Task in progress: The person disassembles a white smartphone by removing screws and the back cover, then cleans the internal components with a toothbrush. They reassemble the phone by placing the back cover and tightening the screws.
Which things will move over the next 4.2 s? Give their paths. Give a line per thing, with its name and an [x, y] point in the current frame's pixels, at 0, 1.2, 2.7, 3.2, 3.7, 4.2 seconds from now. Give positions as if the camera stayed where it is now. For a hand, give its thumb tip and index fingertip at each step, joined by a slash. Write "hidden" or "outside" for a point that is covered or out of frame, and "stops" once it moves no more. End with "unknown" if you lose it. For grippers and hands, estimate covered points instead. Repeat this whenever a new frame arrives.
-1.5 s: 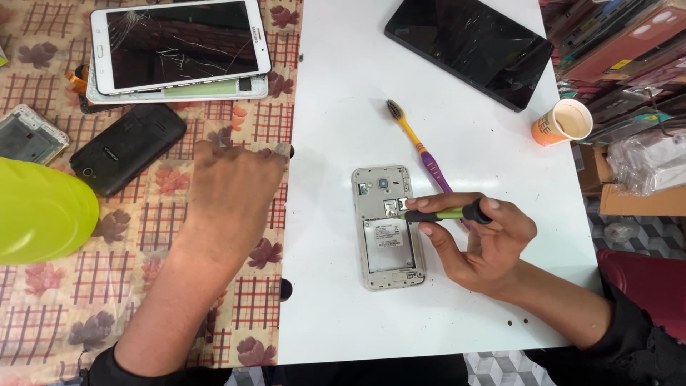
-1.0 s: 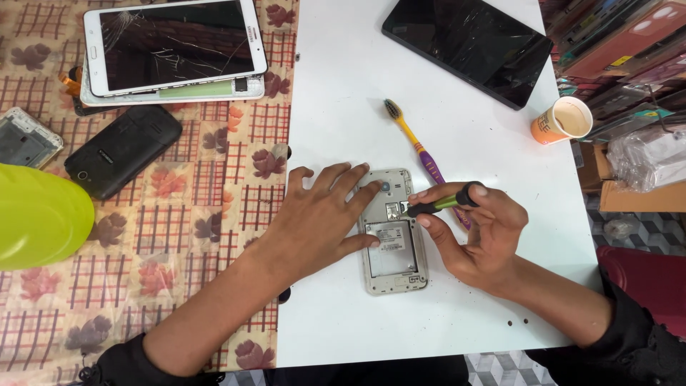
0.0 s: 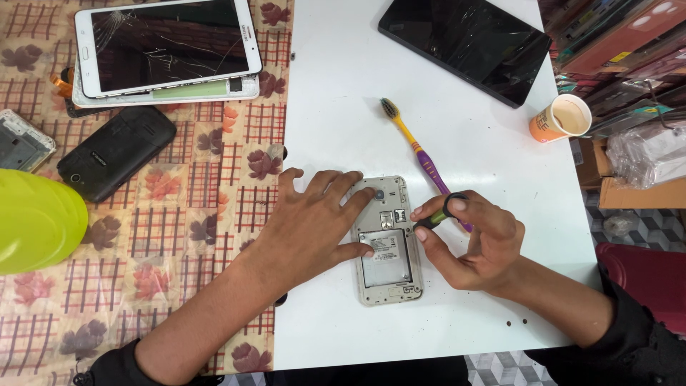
green and black precision screwdriver: [437, 217] [435, 225] [450, 224] [469, 264] [403, 276] [412, 270]
smartphone body with black chassis: [385, 242] [394, 245] [399, 248] [396, 248] [385, 242] [380, 228]
white phone back frame: [385, 240] [394, 242] [400, 245] [395, 245] [383, 239] [379, 225]
left hand: [369, 260]/[368, 191] [371, 257]/[369, 191] [373, 259]/[372, 193] [304, 200]/[330, 197] [240, 178]/[252, 178] [335, 267]/[368, 231]
right hand: [423, 226]/[452, 198] [442, 235]/[455, 216] [427, 238]/[482, 207] [436, 283]/[500, 256] [406, 324]/[382, 288] [404, 289]/[382, 278]

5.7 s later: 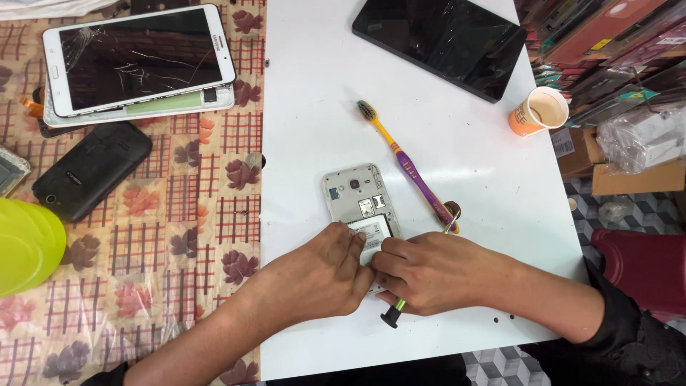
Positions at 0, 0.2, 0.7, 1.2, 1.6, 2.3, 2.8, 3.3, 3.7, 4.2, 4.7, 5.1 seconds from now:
green and black precision screwdriver: [418, 276] [419, 274] [424, 274] [415, 279] [421, 260] [440, 264] [449, 276] [474, 266] [445, 275] [440, 281] [442, 287] [456, 291]
smartphone body with black chassis: [366, 229] [367, 234] [374, 237] [373, 240] [366, 225] [343, 212] [353, 219] [372, 228] [369, 221] [368, 226] stops
white phone back frame: [364, 227] [366, 231] [373, 234] [372, 238] [364, 222] [341, 208] [351, 211] [311, 148] [303, 136] [298, 131] stops
teal main circuit board: hidden hidden hidden hidden hidden hidden hidden [371, 191] [371, 191] [366, 197] [344, 188] [330, 185]
teal L-shaped lower circuit board: hidden hidden hidden hidden hidden hidden hidden [379, 278] [379, 278] [381, 283] [383, 288] [397, 290]
left hand: [348, 266]/[334, 265] [353, 275]/[345, 271] [356, 277]/[356, 269] [348, 271]/[352, 263] [329, 257]/[353, 245] [342, 282]/[329, 242] [345, 284]/[327, 254] [317, 211]/[297, 189] [332, 207]/[326, 161] [359, 227]/[356, 188] [327, 201]/[347, 176] [311, 200]/[344, 166]
right hand: [385, 296]/[402, 278] [391, 307]/[406, 287] [397, 305]/[410, 279] [397, 297]/[397, 280] [399, 297]/[391, 262] [380, 255]/[361, 246] [367, 278]/[363, 250] [386, 229]/[381, 224] [367, 274]/[371, 260] [379, 272]/[382, 264] [380, 294]/[374, 276] [389, 296]/[382, 279]

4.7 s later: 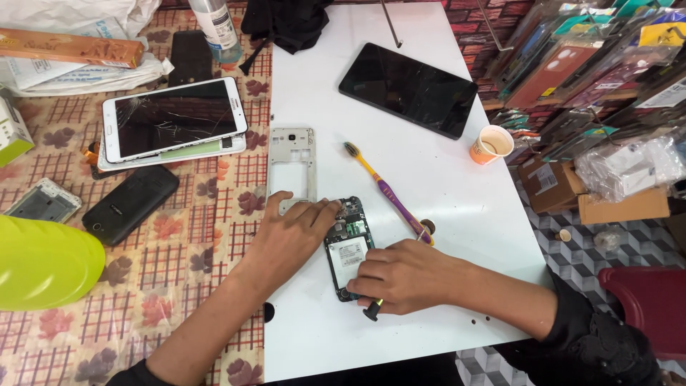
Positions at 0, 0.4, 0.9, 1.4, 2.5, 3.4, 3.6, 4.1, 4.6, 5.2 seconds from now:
green and black precision screwdriver: [394, 276] [397, 270] [400, 226] [396, 242] [369, 159] [351, 168] [351, 168] [351, 168] [351, 168] [371, 179]
yellow and purple toothbrush: [384, 188] [384, 188] [384, 188] [384, 188] [384, 188] [368, 190] [366, 174] [373, 177] [378, 188] [384, 176]
smartphone body with black chassis: [348, 249] [347, 247] [349, 248] [348, 246] [346, 247] [361, 240] [359, 239] [359, 239] [359, 239] [350, 230]
teal main circuit board: [327, 212] [315, 210] [295, 178] [287, 181] stops
teal L-shaped lower circuit board: [360, 294] [368, 290] [375, 221] [355, 234] [313, 212] [325, 225] [331, 227] [367, 270] [373, 276] [367, 266]
left hand: [314, 226]/[330, 203] [301, 226]/[327, 194] [282, 195]/[290, 167] [350, 254]/[354, 221] [321, 219]/[302, 172] [316, 245]/[332, 200] [324, 248]/[338, 210] [361, 288]/[375, 284] [354, 304]/[368, 298] [355, 292]/[369, 287]
right hand: [362, 305]/[356, 288] [368, 303]/[360, 288] [367, 228]/[372, 217] [357, 260]/[358, 251] [366, 200]/[369, 155] [379, 203]/[366, 182] [384, 187]/[372, 170] [387, 187]/[376, 171] [372, 206]/[373, 183] [383, 186]/[385, 171]

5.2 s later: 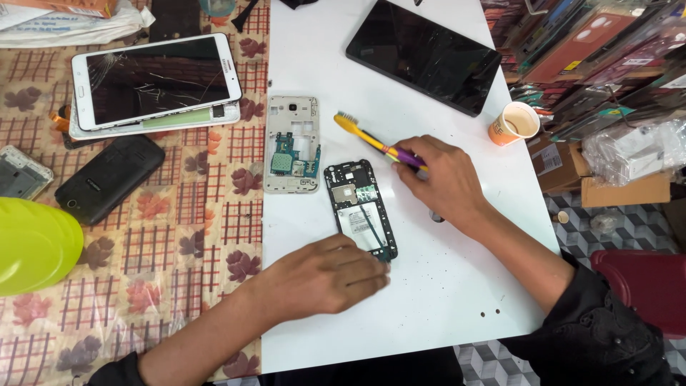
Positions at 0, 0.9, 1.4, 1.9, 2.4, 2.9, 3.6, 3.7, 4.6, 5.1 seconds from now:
green and black precision screwdriver: [394, 160] [356, 144] [358, 144] [358, 144] [357, 145] [349, 144] [332, 189] [327, 205] [189, 169] [189, 169]
yellow and purple toothbrush: [401, 155] [386, 181] [388, 181] [388, 182] [388, 182] [385, 182] [423, 225] [415, 233] [386, 274] [389, 272]
teal L-shaped lower circuit board: [382, 255] [384, 267] [388, 253] [390, 254] [385, 259] [384, 261] [384, 261] [384, 261] [372, 262] [364, 264]
left hand: [366, 281]/[381, 276] [375, 292]/[391, 289] [368, 273]/[373, 267] [373, 280]/[378, 273] [362, 265]/[366, 254] [346, 264]/[358, 257] [339, 214]/[341, 172] [313, 195]/[327, 182] [344, 250]/[349, 240] [356, 263]/[352, 256]
right hand: [396, 166]/[399, 150] [382, 182]/[378, 154] [385, 183]/[381, 160] [385, 184]/[380, 162] [385, 185]/[381, 162] [384, 186]/[374, 166] [379, 218]/[380, 200] [374, 233]/[373, 215] [384, 278]/[375, 264] [396, 266]/[378, 267]

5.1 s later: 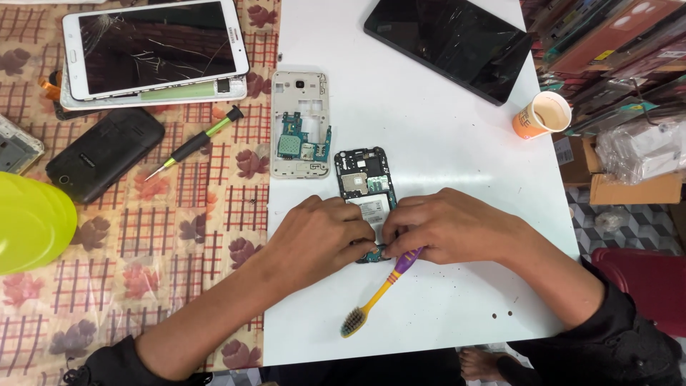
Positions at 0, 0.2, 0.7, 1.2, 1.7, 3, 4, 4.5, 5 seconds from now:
yellow and purple toothbrush: [404, 264] [405, 265] [403, 267] [401, 276] [400, 276] [395, 274] [400, 279] [407, 285] [411, 296]
smartphone body with black chassis: [368, 203] [368, 205] [366, 205] [365, 212] [364, 217] [364, 216] [367, 222] [374, 226] [376, 239]
teal main circuit board: [301, 140] [301, 140] [301, 140] [301, 140] [301, 140] [364, 187] [367, 194] [372, 199] [373, 209]
teal L-shaped lower circuit board: [378, 254] [378, 255] [379, 254] [379, 261] [377, 264] [373, 266] [374, 271] [381, 276] [384, 288]
left hand: [369, 252]/[364, 244] [369, 255]/[363, 248] [366, 255]/[364, 248] [349, 264]/[352, 267] [343, 207]/[341, 198] [338, 208]/[366, 170] [350, 222]/[351, 195] [356, 229]/[354, 191] [358, 241]/[357, 192]
right hand: [410, 256]/[391, 257] [409, 258]/[391, 260] [406, 258]/[392, 264] [401, 268]/[389, 274] [402, 271]/[387, 275] [397, 284]/[386, 275] [403, 285]/[387, 281] [413, 289]/[397, 287] [420, 299]/[400, 299]

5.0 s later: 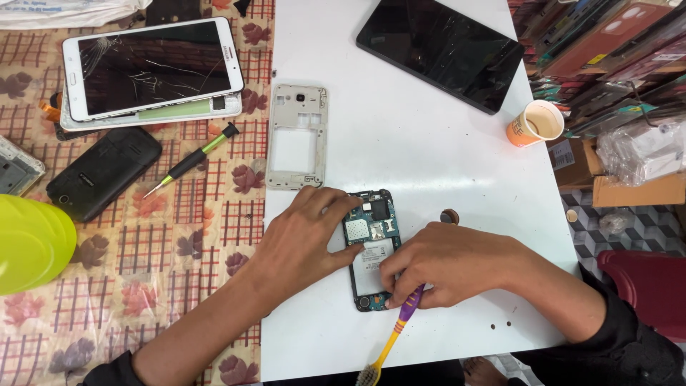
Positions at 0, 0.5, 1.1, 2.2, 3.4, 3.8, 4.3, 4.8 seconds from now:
yellow and purple toothbrush: [408, 308] [409, 308] [408, 309] [404, 200] [413, 211] [426, 220] [448, 229] [454, 247]
left hand: [354, 253]/[353, 204] [353, 250]/[351, 201] [353, 239]/[351, 204] [360, 246]/[346, 206] [350, 255]/[343, 161] [352, 257]/[346, 170] [352, 252]/[349, 180] [354, 252]/[355, 191]
right hand: [417, 311]/[397, 311] [417, 312]/[396, 312] [415, 310]/[395, 312] [390, 223]/[394, 206] [421, 231]/[398, 203] [431, 238]/[412, 219] [452, 247]/[436, 237] [466, 260]/[444, 231]

